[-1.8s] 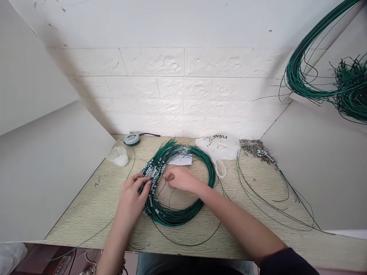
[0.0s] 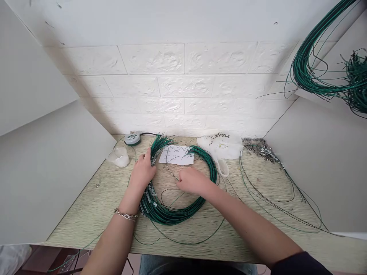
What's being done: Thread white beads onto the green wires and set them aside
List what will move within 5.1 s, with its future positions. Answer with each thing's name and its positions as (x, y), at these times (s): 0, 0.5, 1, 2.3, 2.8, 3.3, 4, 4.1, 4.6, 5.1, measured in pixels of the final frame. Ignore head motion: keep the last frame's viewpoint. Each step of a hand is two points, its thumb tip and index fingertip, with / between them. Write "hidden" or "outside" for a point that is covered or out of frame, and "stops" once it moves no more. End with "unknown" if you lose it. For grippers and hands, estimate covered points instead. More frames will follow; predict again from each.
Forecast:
pair of thin green wires with white beads: (174, 176) (171, 168) (176, 154) (275, 104) (279, 62) hidden (166, 176) (168, 178) (173, 186) (198, 197)
left hand: (152, 166)/(149, 148) (153, 166)/(149, 150) (165, 156)/(161, 148) (201, 212)/(209, 196) (202, 212)/(212, 203) (182, 189)/(188, 183) (156, 161)/(162, 161) (160, 162)/(165, 164) (166, 141)/(168, 147) (218, 135)/(216, 137)
right hand: (180, 181)/(181, 182) (170, 175)/(178, 177) (176, 163)/(178, 168) unknown

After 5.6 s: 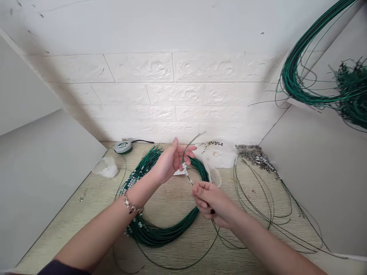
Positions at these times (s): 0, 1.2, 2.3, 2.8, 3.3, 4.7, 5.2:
pair of thin green wires with white beads: (190, 179) (181, 184) (180, 187) (180, 189) (180, 189) (166, 177) (165, 167)
left hand: (178, 137)/(197, 150) (173, 170)/(177, 168) (177, 179)/(178, 170) (180, 185)/(181, 171) (175, 178)/(179, 169) (161, 163)/(174, 164) (161, 164)/(162, 164)
right hand: (191, 184)/(198, 195) (183, 189)/(183, 194) (182, 192)/(182, 197) (183, 192)/(181, 197) (182, 191)/(183, 195) (158, 175)/(163, 181) (167, 166)/(168, 171)

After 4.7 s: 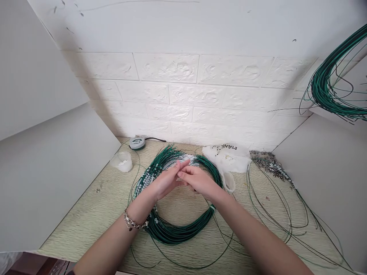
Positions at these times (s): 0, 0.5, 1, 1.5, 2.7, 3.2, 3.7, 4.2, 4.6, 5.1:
pair of thin green wires with white beads: (185, 175) (184, 165) (184, 165) (183, 164) (214, 138) (195, 168) (186, 180) (192, 175) (194, 144) (188, 122)
green and grey tape measure: (137, 143) (137, 143) (137, 143) (137, 143) (141, 135) (154, 185) (151, 186) (160, 196) (160, 191) (172, 153)
left hand: (182, 161)/(192, 162) (181, 161)/(181, 162) (182, 163)/(183, 165) (183, 162)/(183, 165) (153, 137)/(145, 130) (141, 172)/(157, 162) (144, 178)/(158, 171) (156, 181)/(167, 178) (152, 183)/(162, 178) (125, 169)/(92, 146)
right hand: (178, 172)/(181, 178) (186, 164)/(186, 169) (187, 165)/(184, 169) (186, 165)/(184, 170) (212, 142)/(210, 148) (178, 178)/(174, 165) (166, 194)/(166, 167) (175, 185)/(180, 186) (176, 154)/(183, 160) (172, 130)/(180, 134)

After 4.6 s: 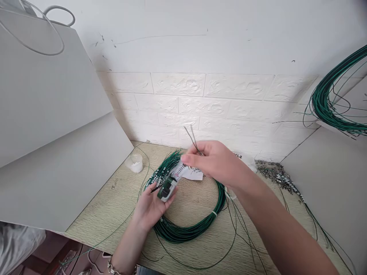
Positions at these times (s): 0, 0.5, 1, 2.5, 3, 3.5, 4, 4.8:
pair of thin green wires with white beads: (197, 150) (194, 131) (187, 139) (178, 165) (179, 165) (172, 173) (173, 174) (178, 174)
green and grey tape measure: (167, 189) (180, 159) hidden (189, 196) (192, 192) hidden hidden (186, 202)
left hand: (160, 183)/(169, 180) (143, 166)/(121, 148) (181, 140)/(179, 119) (160, 153)/(165, 157) (161, 161)/(166, 158) (154, 163)/(160, 160) (157, 167)/(161, 164) (167, 173)/(169, 168)
right hand: (182, 157)/(188, 163) (181, 138)/(187, 141) (178, 151)/(183, 155) (185, 159)/(180, 173) (184, 167)/(180, 173) (174, 180)/(173, 185) (177, 180)/(177, 185) (183, 179)/(185, 184)

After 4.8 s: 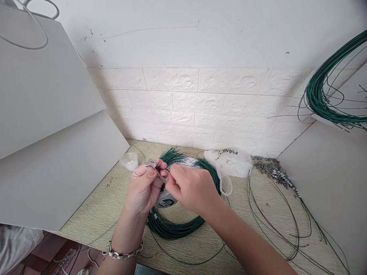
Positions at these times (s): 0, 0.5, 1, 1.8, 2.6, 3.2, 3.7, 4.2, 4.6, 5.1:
pair of thin green wires with white beads: (167, 171) (165, 176) (161, 181) (165, 184) (162, 170) (160, 171) (162, 170) (156, 168) (150, 149) (164, 120)
green and grey tape measure: (166, 199) (163, 208) (165, 216) (169, 222) (166, 203) (161, 199) (161, 193) (165, 205) (171, 203) (176, 217)
left hand: (154, 170)/(158, 165) (149, 174)/(153, 173) (144, 174)/(151, 172) (149, 176)/(155, 178) (142, 156)/(144, 158) (142, 156)/(145, 158) (134, 153)/(138, 155) (112, 133)/(119, 137) (88, 102)/(95, 106) (98, 4)/(113, 25)
right hand: (173, 175)/(176, 181) (170, 181)/(173, 187) (167, 187)/(169, 193) (170, 191)/(172, 193) (165, 181)/(162, 173) (162, 176)/(159, 177) (152, 188)/(158, 177) (161, 201)/(162, 186) (170, 195)/(164, 186) (178, 190)/(170, 191)

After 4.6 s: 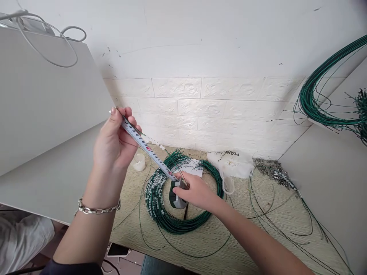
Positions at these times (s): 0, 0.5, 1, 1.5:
pair of thin green wires with white beads: (162, 147) (174, 123) (164, 116) (159, 117)
green and grey tape measure: (179, 194) (185, 202) (189, 215) (194, 231)
left hand: (115, 109)/(122, 112) (133, 43)/(142, 55) (133, 26)/(139, 33) outside/(119, 4)
right hand: (177, 190)/(172, 183) (184, 185)/(178, 185) (183, 187)/(178, 195) (185, 200)/(181, 212)

